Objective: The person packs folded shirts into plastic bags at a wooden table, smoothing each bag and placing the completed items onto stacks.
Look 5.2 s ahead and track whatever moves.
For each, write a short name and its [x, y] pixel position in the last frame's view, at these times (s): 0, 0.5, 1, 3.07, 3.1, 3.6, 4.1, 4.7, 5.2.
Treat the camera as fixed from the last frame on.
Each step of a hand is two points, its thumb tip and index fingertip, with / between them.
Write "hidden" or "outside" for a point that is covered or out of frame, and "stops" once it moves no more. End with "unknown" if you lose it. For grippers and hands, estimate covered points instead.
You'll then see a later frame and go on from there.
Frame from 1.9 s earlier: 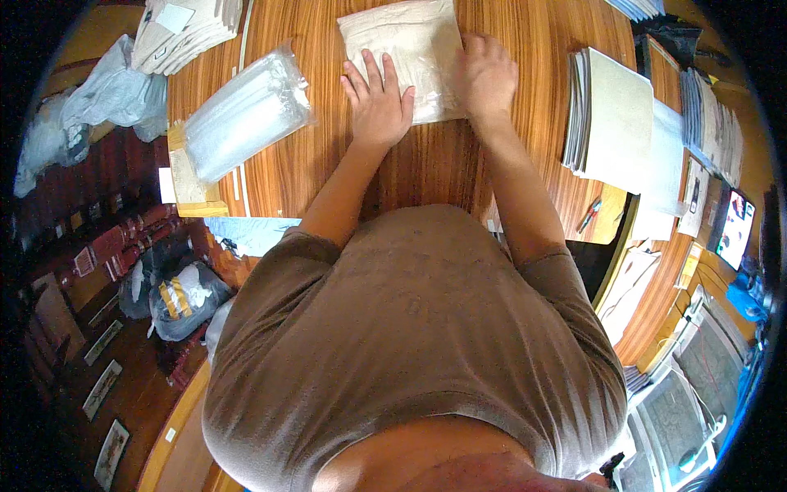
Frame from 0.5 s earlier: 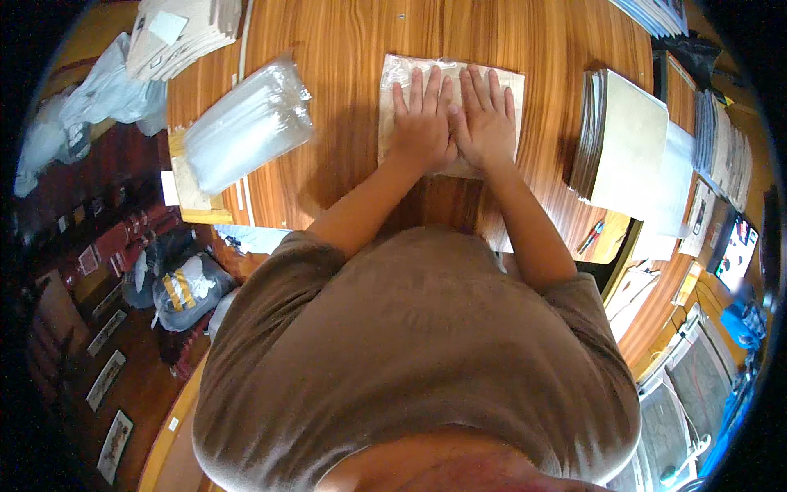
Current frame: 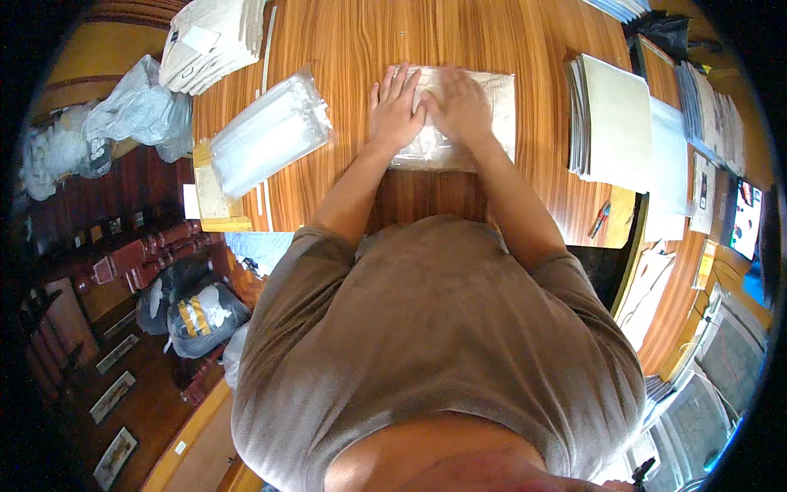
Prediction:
cream folded shirt in sealed plastic bag: [451, 118] [481, 105] [452, 145] [437, 135] [435, 134] [413, 86] outside stops
cream folded shirt with navy hang tag: [205, 37] [205, 37] [205, 37] [205, 37] [205, 37] [205, 37] [205, 37] [205, 37] [219, 28]
left hand: [426, 101]/[414, 71] [369, 103]/[385, 90] [398, 149]/[376, 152] [393, 108]/[372, 82] [395, 126]/[368, 92] [376, 112]/[379, 106] outside outside [184, 50]/[178, 57]
right hand: [434, 95]/[449, 75] [523, 158]/[536, 146] [500, 161]/[503, 139] [493, 174]/[521, 168] [490, 173]/[519, 164] [461, 104]/[476, 89] outside outside [253, 9]/[267, 4]

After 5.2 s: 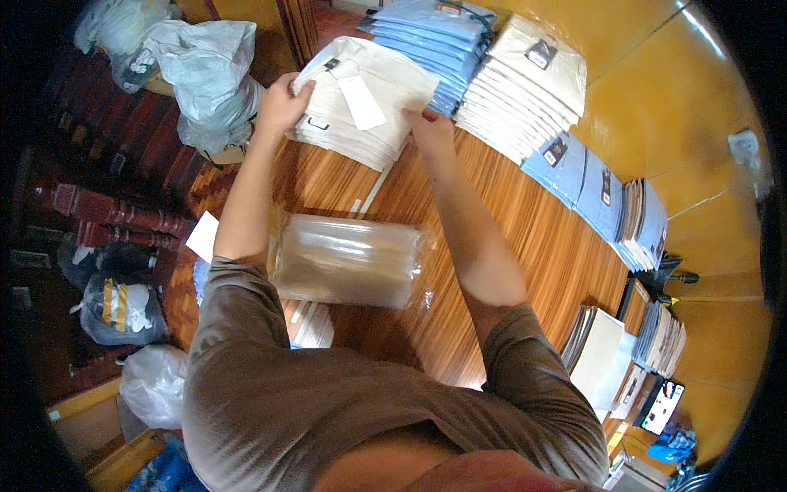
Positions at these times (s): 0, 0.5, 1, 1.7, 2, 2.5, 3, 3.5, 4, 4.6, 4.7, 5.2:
cream folded shirt with navy hang tag: [362, 97] [357, 91] [456, 199] [482, 340] [486, 345] [481, 342] [485, 346] [474, 346] [475, 348] [484, 348] stops
left hand: [313, 83]/[295, 78] [352, 145]/[360, 144] [415, 174]/[442, 154] [459, 321]/[453, 284] [456, 321]/[453, 288] [457, 321]/[456, 287] [431, 367]/[422, 355] [430, 368]/[420, 364] [419, 382]/[413, 376] [424, 378]/[429, 369] [427, 376]/[431, 368] [431, 368]/[429, 361]
right hand: [405, 112]/[413, 113] [400, 93]/[407, 94] [487, 230]/[497, 217] [500, 364]/[508, 356] [483, 368]/[502, 354] [517, 360]/[537, 352] [527, 364]/[536, 363] [488, 393]/[488, 392] [483, 402]/[477, 406] [485, 406]/[492, 402] [486, 402]/[490, 399] [491, 392]/[489, 386]

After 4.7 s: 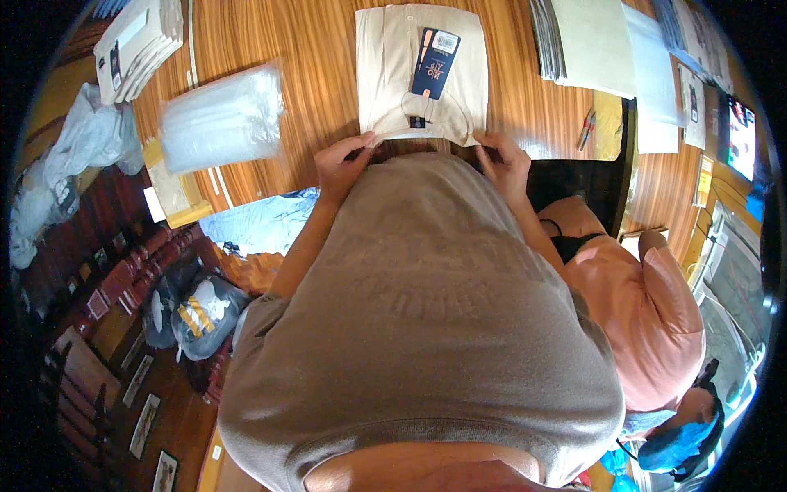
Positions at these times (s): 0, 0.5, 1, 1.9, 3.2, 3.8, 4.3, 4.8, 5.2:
cream folded shirt with navy hang tag: [422, 74] [423, 74] [420, 74] [416, 92] [425, 79] [416, 74] stops
pack of clear plastic bags: [221, 118] [221, 118] [221, 118] [221, 118] [221, 118] [228, 113] [158, 77] [198, 80] [206, 95]
single clear plastic bag: hidden hidden hidden hidden hidden [225, 111] [137, 73] hidden outside
left hand: [372, 147]/[368, 135] [369, 135]/[368, 129] [361, 131]/[358, 118] [360, 151]/[359, 152] [379, 139]/[376, 145] [247, 139]/[236, 99] [193, 108]/[154, 107] [208, 88]/[173, 74] [291, 19]/[293, 2]
right hand: [479, 144]/[480, 136] [484, 130]/[480, 124] [477, 131]/[476, 134] [472, 145]/[479, 147] [484, 140]/[485, 143] [281, 88]/[292, 90] [76, 72]/[84, 57] unknown

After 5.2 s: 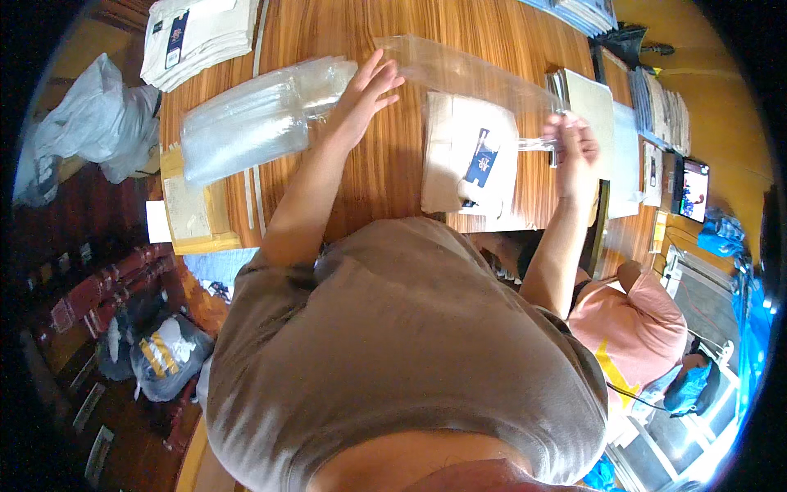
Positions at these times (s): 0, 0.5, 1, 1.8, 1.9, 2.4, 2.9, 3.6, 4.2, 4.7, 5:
single clear plastic bag: [473, 86] [462, 98] [473, 55] [462, 71] [461, 76] [460, 97] [462, 108] [463, 136] [467, 144] [464, 153] [462, 142]
left hand: [399, 80]/[385, 59] [450, 91]/[446, 78] [437, 64]/[432, 60] [418, 94]/[414, 93] [418, 97]/[413, 96] [414, 123]/[410, 119] [419, 142]/[409, 121] [416, 165]/[419, 159] [423, 184]/[423, 164] [410, 211]/[415, 207] [433, 182]/[430, 175]
right hand: [568, 119]/[563, 113] [511, 117]/[503, 112] [504, 89]/[508, 86] [500, 106]/[497, 106] [502, 108]/[500, 109] [503, 132]/[500, 131] [500, 159]/[503, 150] [503, 179]/[507, 174] [494, 180]/[511, 166] [496, 220]/[501, 216] [512, 175]/[513, 175]

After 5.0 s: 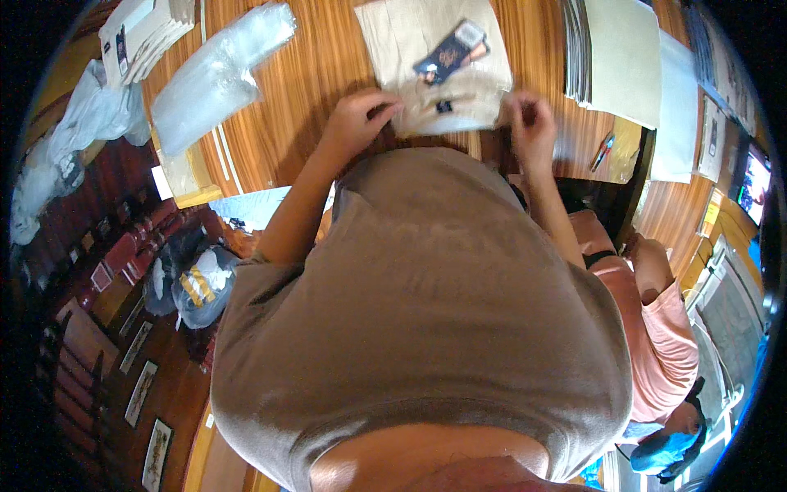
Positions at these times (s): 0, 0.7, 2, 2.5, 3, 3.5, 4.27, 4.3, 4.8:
cream folded shirt with navy hang tag: [437, 61] [430, 19] [441, 145] [397, 108] [394, 35] [402, 24] stops
single clear plastic bag: [437, 64] [433, 22] [446, 158] [422, 79] [409, 54] [413, 44] stops
left hand: [398, 115]/[396, 106] [485, 101]/[491, 98] [399, 185]/[421, 184] [343, 24]/outside [426, 82]/[441, 56] [474, 93]/[493, 78] [480, 98]/[502, 84] [479, 97]/[504, 83] [470, 90]/[500, 80]
right hand: [510, 103]/[514, 103] [454, 60]/[452, 65] [465, 229]/[473, 217] [470, 79]/[466, 71] [467, 112]/[474, 98] [501, 110]/[501, 101] [503, 134]/[504, 124] [502, 137]/[503, 126] [480, 117]/[483, 106]

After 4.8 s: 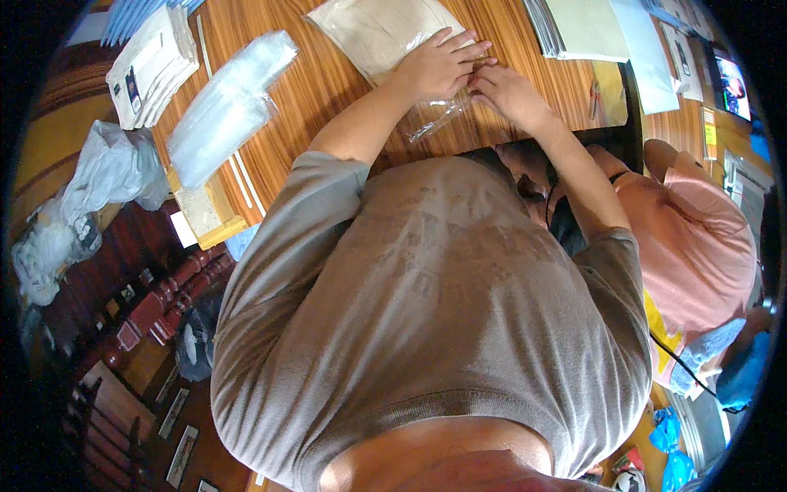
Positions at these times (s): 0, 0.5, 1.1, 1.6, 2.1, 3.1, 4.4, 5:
cream folded shirt with navy hang tag: [387, 31] [389, 33] [394, 35] [395, 37] [401, 40] [406, 45] [406, 41] [402, 39]
single clear plastic bag: [400, 46] [401, 48] [405, 51] [406, 52] [411, 53] [413, 57] [413, 57] [408, 54]
right hand: [478, 98]/[478, 87] [479, 95]/[480, 87] [482, 94]/[487, 84] [481, 94]/[480, 84] [474, 112]/[474, 93] [474, 119]/[469, 110] [454, 157]/[443, 145] [460, 138]/[452, 112]

